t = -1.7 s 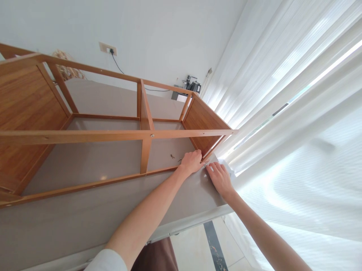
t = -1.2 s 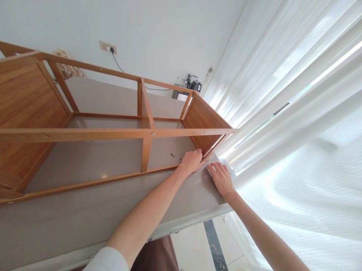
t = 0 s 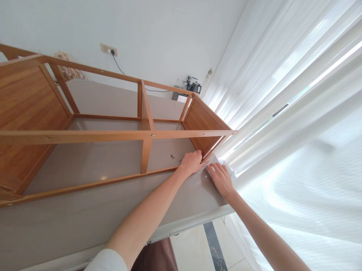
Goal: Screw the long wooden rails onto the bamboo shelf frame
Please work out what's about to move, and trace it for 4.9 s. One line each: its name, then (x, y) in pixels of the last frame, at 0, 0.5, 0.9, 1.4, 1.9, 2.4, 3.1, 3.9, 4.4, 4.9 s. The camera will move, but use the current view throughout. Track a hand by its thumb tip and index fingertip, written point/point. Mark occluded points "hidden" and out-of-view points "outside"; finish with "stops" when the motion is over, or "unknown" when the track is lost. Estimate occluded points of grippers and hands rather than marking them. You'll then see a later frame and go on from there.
right hand: (212, 170)/(208, 168) (211, 170)/(207, 168) (212, 170)/(207, 167) (211, 170)/(207, 167) (209, 169)/(206, 168) (212, 167)/(208, 166) (216, 163)/(213, 162) (212, 166)/(210, 167) (210, 167)/(206, 167) (209, 167)/(206, 167)

